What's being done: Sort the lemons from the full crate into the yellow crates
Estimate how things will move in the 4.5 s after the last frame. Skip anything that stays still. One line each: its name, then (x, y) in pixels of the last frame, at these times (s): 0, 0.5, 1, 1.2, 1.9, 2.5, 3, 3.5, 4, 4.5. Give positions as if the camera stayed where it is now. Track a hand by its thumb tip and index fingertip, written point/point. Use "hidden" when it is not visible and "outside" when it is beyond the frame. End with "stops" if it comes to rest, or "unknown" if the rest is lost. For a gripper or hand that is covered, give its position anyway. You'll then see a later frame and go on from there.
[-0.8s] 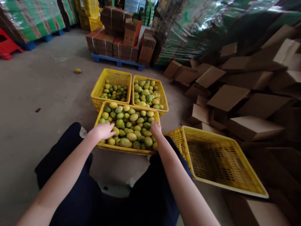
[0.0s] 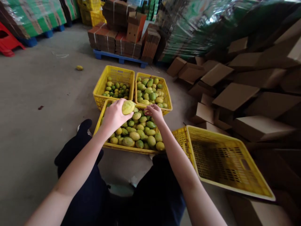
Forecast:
yellow lemon: (128, 107) (118, 105) (129, 110) (134, 113) (137, 117) (140, 118) (138, 117) (136, 115) (134, 111) (138, 111)
large green-yellow lemon: hidden hidden (151, 99) (163, 99) (154, 123) (154, 125) (153, 118) (148, 119) (148, 119) (154, 113)
left hand: (132, 113)/(127, 103) (121, 108)/(117, 100) (130, 102)/(138, 108) (131, 105)/(145, 112) (132, 109)/(140, 112) (134, 108)/(143, 113) (139, 108)/(141, 117) (140, 109)/(135, 108) (134, 104)/(138, 107) (138, 105)/(142, 112)
right hand: (145, 106)/(147, 109) (132, 119)/(138, 113) (145, 98)/(155, 96) (159, 108)/(169, 93) (153, 122)/(150, 116) (156, 124)/(152, 116) (155, 112)/(153, 112) (151, 111)/(150, 113) (151, 111)/(146, 115) (156, 115)/(154, 112)

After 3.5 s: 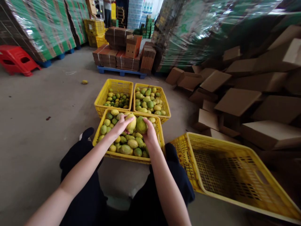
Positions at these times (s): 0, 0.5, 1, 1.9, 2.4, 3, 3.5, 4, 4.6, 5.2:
yellow lemon: (131, 122) (129, 118) (131, 118) (133, 115) (134, 115) (135, 113) (137, 115) (137, 116) (137, 118) (130, 119)
large green-yellow lemon: (142, 125) (142, 125) (144, 119) (150, 118) (151, 119) (147, 119) (149, 119) (149, 120) (149, 120) (143, 121)
left hand: (134, 116)/(130, 115) (128, 112)/(133, 114) (131, 112)/(136, 119) (133, 123)/(136, 119) (134, 124)/(137, 117) (137, 120)/(133, 103) (138, 122)/(137, 109) (139, 125)/(137, 110) (138, 126)/(137, 111) (131, 128)/(130, 113)
right hand: (144, 118)/(143, 119) (145, 118)/(140, 121) (145, 121)/(145, 118) (151, 124)/(147, 116) (150, 127)/(148, 111) (143, 126)/(151, 111) (143, 126)/(154, 112) (144, 128)/(151, 113) (147, 129)/(150, 113) (143, 127)/(143, 112)

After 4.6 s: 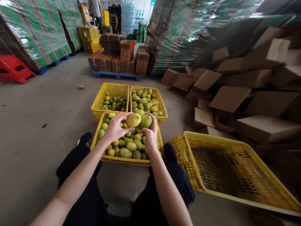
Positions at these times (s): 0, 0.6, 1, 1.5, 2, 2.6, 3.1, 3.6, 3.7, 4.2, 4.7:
yellow lemon: (134, 120) (127, 122) (126, 121) (129, 115) (124, 119) (123, 121) (129, 125) (125, 130) (126, 130) (129, 130) (130, 130)
large green-yellow lemon: (145, 122) (139, 123) (138, 124) (142, 119) (137, 123) (137, 128) (136, 118) (130, 117) (124, 117) (117, 124) (117, 125)
left hand: (135, 128)/(133, 114) (128, 131)/(126, 115) (124, 129)/(124, 117) (123, 117)/(125, 112) (130, 126)/(126, 111) (130, 126)/(130, 118) (131, 127)/(135, 117) (120, 115)/(128, 113) (117, 114)/(124, 115) (112, 114)/(120, 119) (113, 115)/(121, 120)
right hand: (143, 131)/(146, 115) (140, 129)/(139, 114) (137, 124)/(141, 118) (145, 119)/(145, 114) (141, 121)/(137, 117) (143, 120)/(134, 120) (135, 125)/(138, 113) (115, 139)/(123, 121) (116, 140)/(123, 121) (129, 132)/(127, 121) (129, 134)/(127, 122)

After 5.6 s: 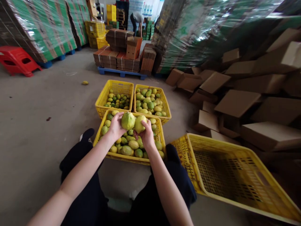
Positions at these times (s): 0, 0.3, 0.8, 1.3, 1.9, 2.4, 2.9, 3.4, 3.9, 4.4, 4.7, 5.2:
yellow lemon: (140, 124) (138, 125) (128, 172) (130, 195) outside (139, 205) (138, 214) (126, 218) (141, 195) (128, 160) (129, 155) (121, 130)
large green-yellow lemon: (128, 121) (127, 121) (112, 168) (109, 182) (100, 176) (102, 175) (104, 174) (101, 179) (107, 180) (111, 155) (113, 151) (102, 177)
left hand: (123, 113)/(131, 111) (122, 115)/(129, 112) (113, 155)/(116, 155) (107, 173)/(112, 171) (100, 167)/(110, 163) (104, 167)/(111, 165) (105, 166)/(112, 166) (103, 171)/(110, 172) (108, 169)/(115, 172) (109, 145)/(113, 143) (110, 143)/(114, 137) (102, 169)/(106, 162)
right hand: (141, 120)/(142, 121) (140, 119)/(141, 121) (129, 164)/(127, 164) unknown

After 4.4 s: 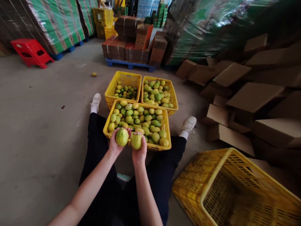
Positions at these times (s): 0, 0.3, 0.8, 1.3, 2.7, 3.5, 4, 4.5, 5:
yellow lemon: (136, 141) (138, 138) (130, 117) hidden hidden hidden hidden hidden hidden
large green-yellow lemon: (122, 137) (123, 134) (113, 156) (115, 157) hidden hidden hidden hidden hidden
large green lemon: hidden hidden hidden hidden hidden hidden hidden (171, 130) (168, 185)
left hand: (119, 129)/(124, 127) (121, 127)/(124, 123) (113, 149)/(116, 144) (116, 151)/(120, 149) (119, 130)/(118, 129) (117, 129)/(119, 130) (118, 130)/(120, 130) (118, 130)/(118, 132) (126, 123)/(127, 120)
right hand: (143, 137)/(138, 134) (143, 133)/(138, 131) (133, 112)/(131, 115) (134, 152)/(135, 151) (156, 162)/(153, 160) (130, 118)/(131, 117) unknown

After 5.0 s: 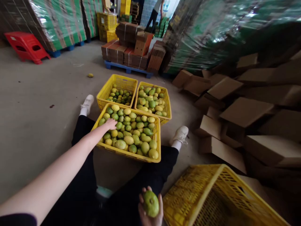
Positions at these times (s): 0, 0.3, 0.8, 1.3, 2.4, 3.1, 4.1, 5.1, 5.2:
large green lemon: (151, 203) (144, 207) (148, 201) (138, 197) (116, 148) (125, 155) (124, 147) (126, 145) (127, 145)
yellow lemon with green patch: hidden hidden (113, 131) (111, 128) (98, 147) (109, 146) (102, 134) (107, 135) (106, 135)
left hand: (116, 128)/(117, 125) (119, 131)/(118, 123) (111, 129)/(112, 128) (115, 126)/(113, 127) (93, 132)/(101, 138) (105, 133)/(114, 130) (96, 131)/(105, 126) (104, 131)/(109, 131) (106, 134)/(107, 129)
right hand: (156, 193)/(149, 187) (149, 195)/(142, 192) (153, 190)/(145, 185) (143, 187)/(135, 180) (111, 159)/(125, 142) (125, 162)/(130, 143) (131, 144)/(126, 140) (125, 144)/(132, 139) (123, 145)/(136, 140)

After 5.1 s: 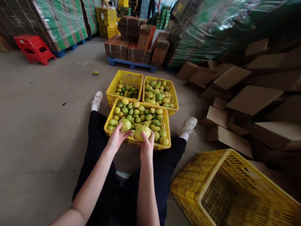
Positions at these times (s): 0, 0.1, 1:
left hand: (123, 121)/(126, 122) (125, 123)/(123, 121) (126, 130)/(127, 121)
right hand: (142, 131)/(146, 128) (141, 132)/(151, 128) (132, 134)/(140, 126)

